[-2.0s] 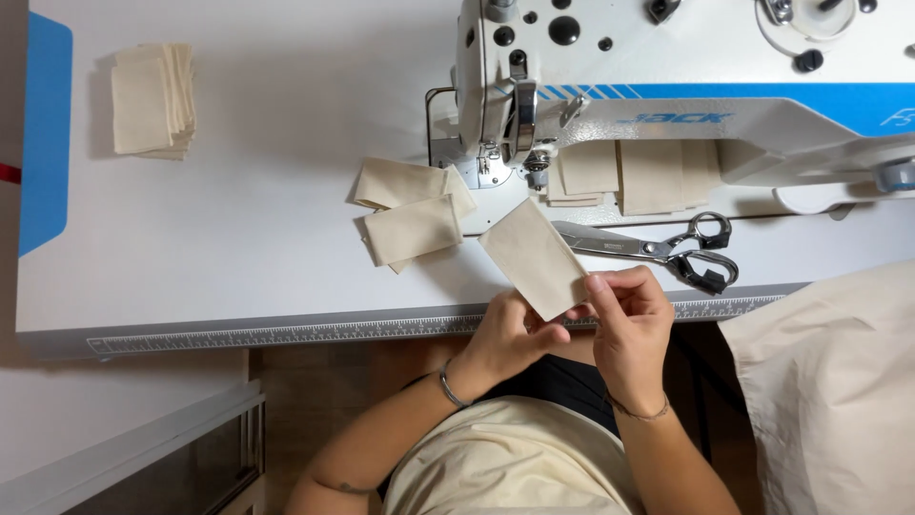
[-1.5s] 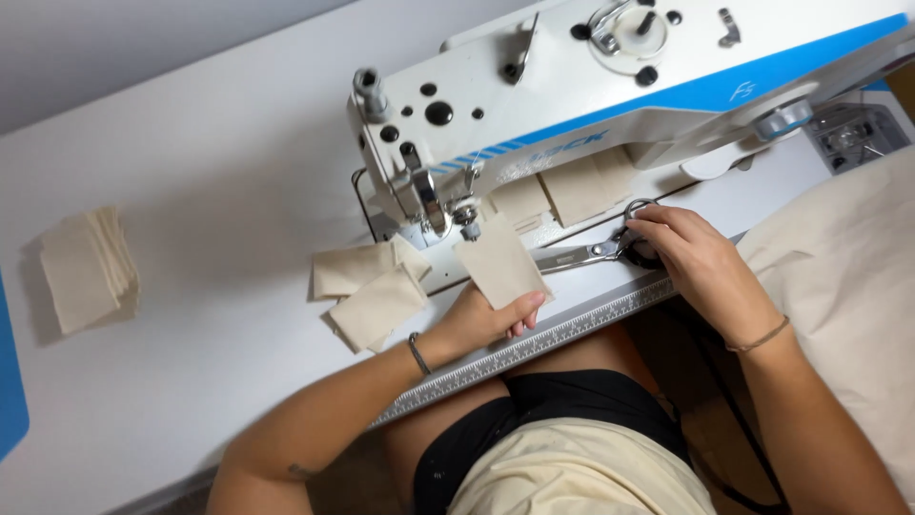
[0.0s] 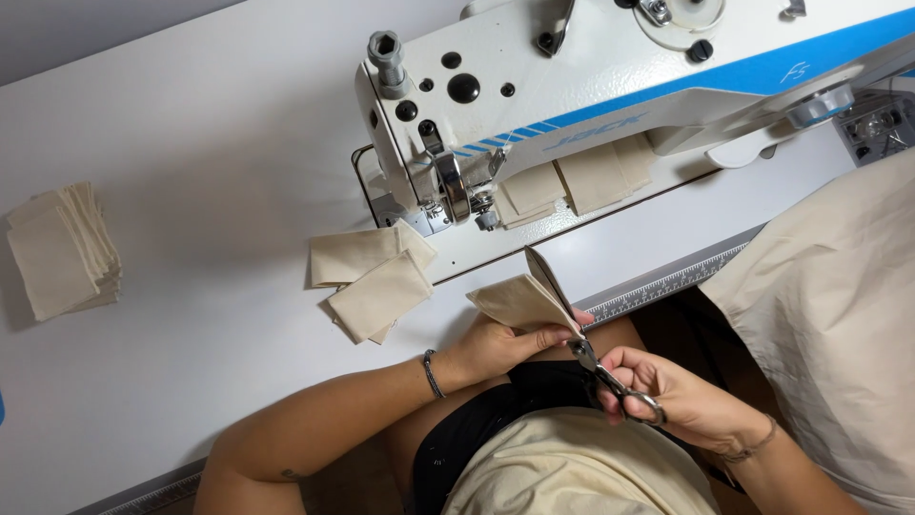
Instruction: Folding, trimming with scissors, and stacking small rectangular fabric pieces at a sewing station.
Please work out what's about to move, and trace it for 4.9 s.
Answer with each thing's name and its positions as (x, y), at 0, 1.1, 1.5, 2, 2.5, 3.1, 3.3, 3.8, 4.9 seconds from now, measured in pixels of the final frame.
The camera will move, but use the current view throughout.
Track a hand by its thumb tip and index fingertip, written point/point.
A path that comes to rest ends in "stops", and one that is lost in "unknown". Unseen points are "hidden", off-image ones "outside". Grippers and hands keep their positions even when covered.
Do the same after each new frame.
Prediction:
metal tailor's scissors: (583, 351) (616, 321) (613, 321) (633, 314) (606, 316) (606, 315) (605, 315) (608, 316) (639, 314)
folded beige fabric piece: (523, 303) (486, 266) (483, 263) (498, 267) (488, 263) (480, 261) (482, 261) (479, 261) (548, 314)
left hand: (566, 339)/(584, 323) (538, 298)/(549, 289) (533, 294)/(545, 282) (546, 296)/(551, 302) (540, 299)/(552, 292) (534, 292)/(540, 285) (533, 293)/(543, 279) (532, 289)/(541, 279) (535, 285)/(523, 289)
right hand: (628, 407)/(604, 380) (604, 387)/(657, 349) (602, 380)/(657, 350) (614, 382)/(654, 348) (594, 384)/(646, 335) (593, 367)/(648, 344) (589, 375)/(642, 341) (591, 372)/(645, 342) (626, 376)/(658, 343)

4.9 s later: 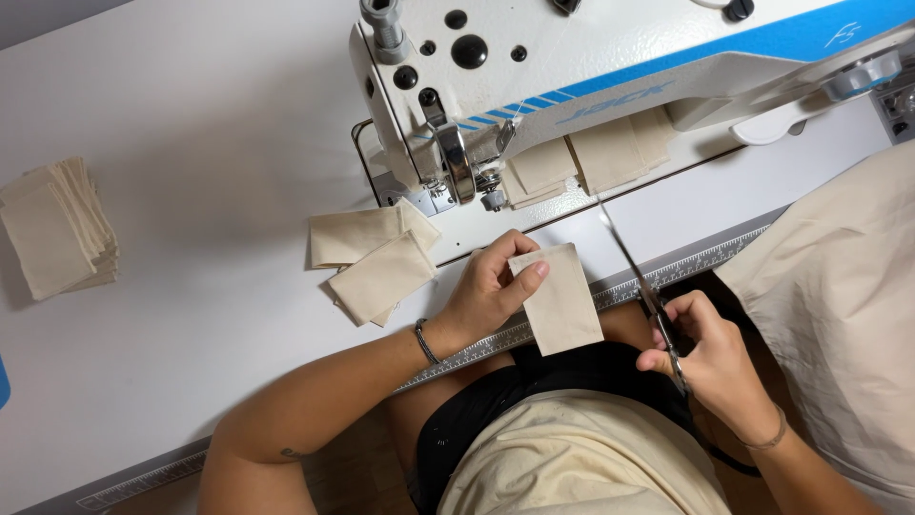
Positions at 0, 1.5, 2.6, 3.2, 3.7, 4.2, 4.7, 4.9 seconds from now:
metal tailor's scissors: (650, 298) (653, 291) (564, 352) (568, 342) (571, 354) (594, 330) (612, 312) (745, 302)
folded beige fabric piece: (558, 298) (598, 146) stops
folded beige fabric piece: hidden (390, 273) (513, 361) (527, 363) (525, 364) (528, 354) (534, 350) (558, 316)
left hand: (544, 267)/(531, 271) (402, 294)/(351, 277) (509, 338)/(507, 309) (520, 335)/(521, 312) (519, 339)/(519, 317) (531, 332)/(517, 346) (567, 349)/(519, 291) (551, 445)/(534, 404)
right hand: (634, 360)/(669, 327) (617, 317)/(656, 311) (577, 430)/(584, 385) (568, 423)/(595, 388) (581, 437)/(592, 389) (588, 400)/(612, 366) (577, 354)/(614, 330) (619, 314)/(670, 309)

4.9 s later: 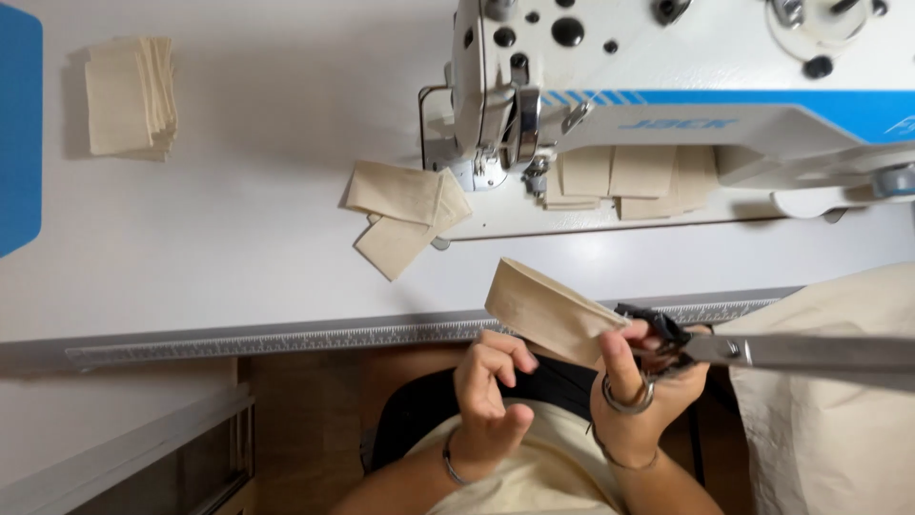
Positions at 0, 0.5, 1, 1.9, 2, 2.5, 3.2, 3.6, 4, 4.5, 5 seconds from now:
metal tailor's scissors: (732, 351) (617, 326) (608, 338) (660, 322) (657, 327) (739, 346) (625, 349) (599, 365) (537, 378) (563, 361) (570, 350)
folded beige fabric piece: (555, 315) (466, 286) (472, 288) (535, 286) (575, 307) (609, 257) (661, 180) stops
folded beige fabric piece: (393, 192) (393, 192) (393, 192) (393, 192) (393, 192) (393, 192) (393, 192) (392, 206) (459, 303) (525, 343) (523, 337)
left hand: (517, 415)/(509, 384) (523, 307)/(536, 304) (537, 313)/(535, 296) (576, 325)/(572, 341) (602, 351)/(589, 369) (691, 184)/(641, 191) (402, 211)/(379, 191) (418, 184)/(396, 189) (438, 270)/(416, 264) (500, 313)/(488, 286) (501, 311)/(486, 285)
right hand: (611, 329)/(660, 340) (591, 402)/(629, 351) (588, 404)/(650, 366) (617, 367)/(665, 354) (614, 360)/(665, 354) (692, 355)/(738, 377) (598, 382)/(631, 380) (575, 410)/(609, 398) (545, 444)/(549, 413) (558, 427)/(565, 390) (567, 423)/(578, 388)

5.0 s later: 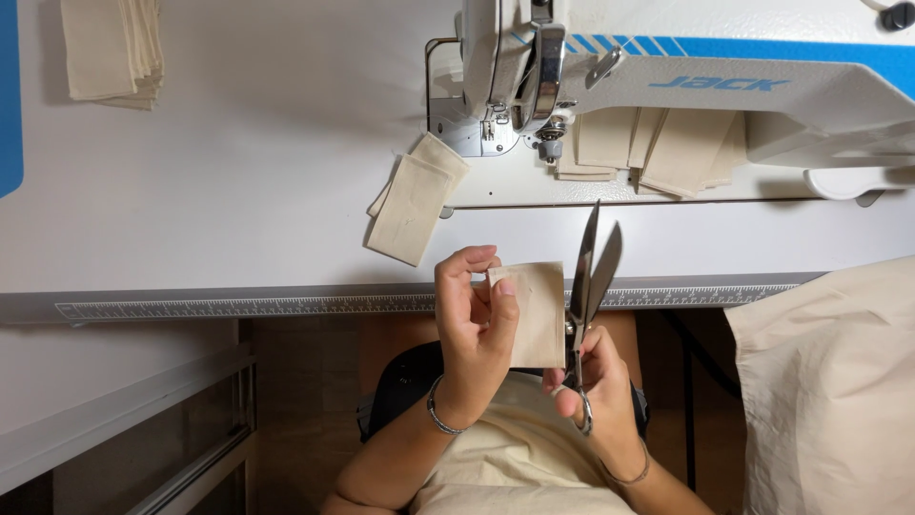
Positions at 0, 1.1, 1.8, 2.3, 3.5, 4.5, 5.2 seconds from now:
metal tailor's scissors: (576, 329) (634, 330) (638, 328) (631, 322) (648, 303) (653, 326) (720, 363)
folded beige fabric piece: (528, 315) (579, 333) (592, 334) (586, 325) (511, 263) (498, 263) (675, 152)
left hand: (505, 286)/(491, 257) (579, 309)/(574, 311) (585, 306)/(576, 309) (575, 301)/(571, 307) (584, 293)/(587, 280) (576, 296)/(581, 291) (698, 182)/(640, 116)
right hand: (569, 405)/(581, 368) (589, 401)/(664, 354) (586, 389)/(671, 361) (588, 389)/(662, 362) (614, 383)/(676, 323) (627, 398)/(707, 360) (681, 413)/(709, 383)

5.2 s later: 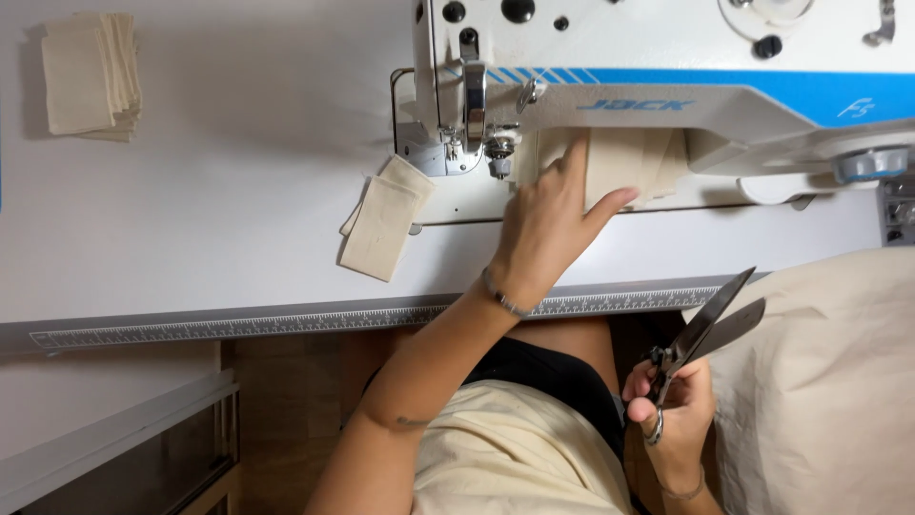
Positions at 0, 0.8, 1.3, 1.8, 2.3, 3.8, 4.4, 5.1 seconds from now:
metal tailor's scissors: (671, 360) (585, 358) (549, 360) (532, 357) (542, 337) (637, 316) (621, 325) (612, 341)
folded beige fabric piece: (379, 229) (379, 229) (366, 234) (420, 273) (501, 315) (536, 345) (494, 306) (457, 288)
left hand: (635, 193)/(582, 135) (390, 217)/(370, 180) (371, 201)/(363, 194) (389, 244)/(391, 245) (471, 286)/(460, 296) (555, 340)/(527, 247) (540, 315)/(558, 310) (511, 309)/(514, 322)
right hand: (636, 409)/(664, 381) (562, 415)/(598, 388) (537, 418)/(573, 392) (528, 426)/(550, 390) (529, 408)/(547, 371) (567, 343)/(596, 329) (575, 373)/(611, 341) (584, 405)/(655, 357)

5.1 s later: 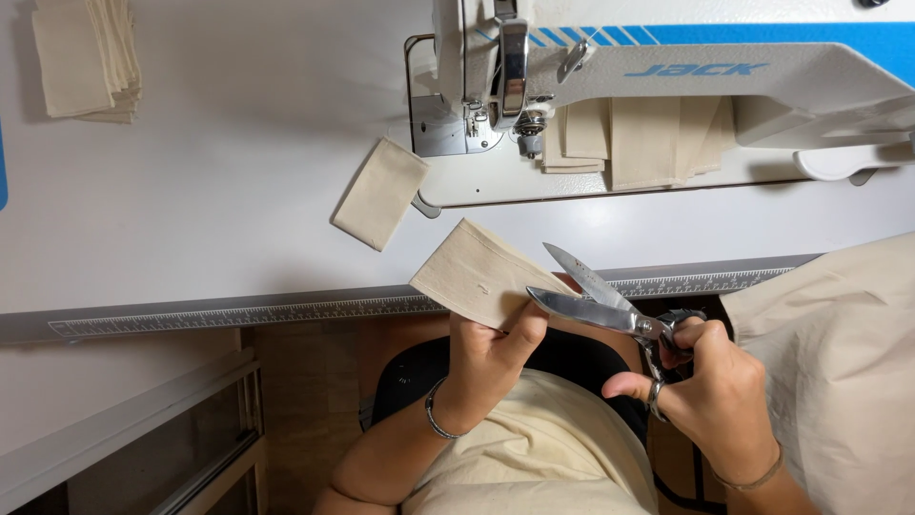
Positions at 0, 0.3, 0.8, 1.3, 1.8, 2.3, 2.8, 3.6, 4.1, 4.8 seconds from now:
metal tailor's scissors: (643, 326) (645, 329) (645, 332) (678, 321) (690, 325) (620, 321) (577, 362) (621, 298) (438, 208) (433, 200)
folded beige fabric piece: (483, 278) (485, 273) (485, 272) (539, 241) (615, 137) stops
folded beige fabric piece: (380, 193) (380, 193) (380, 193) (380, 193) (380, 193) (375, 202) (445, 329) (478, 388) (466, 331) (597, 212)
left hand: (542, 300)/(545, 312) (544, 302)/(529, 330) (545, 298)/(539, 317) (583, 282)/(566, 318) (603, 209)/(558, 157) (400, 206)/(364, 206) (465, 290)/(448, 309) (515, 357)/(500, 363) (482, 303)/(486, 296) (577, 247)/(600, 255)
right hand: (613, 393)/(690, 343) (615, 390)/(693, 353) (614, 391)/(693, 360) (642, 379)/(692, 365) (651, 372)/(698, 368) (600, 375)/(642, 360) (612, 434)/(610, 391) (626, 349)/(666, 317) (478, 257)/(481, 242) (615, 248)/(625, 208)

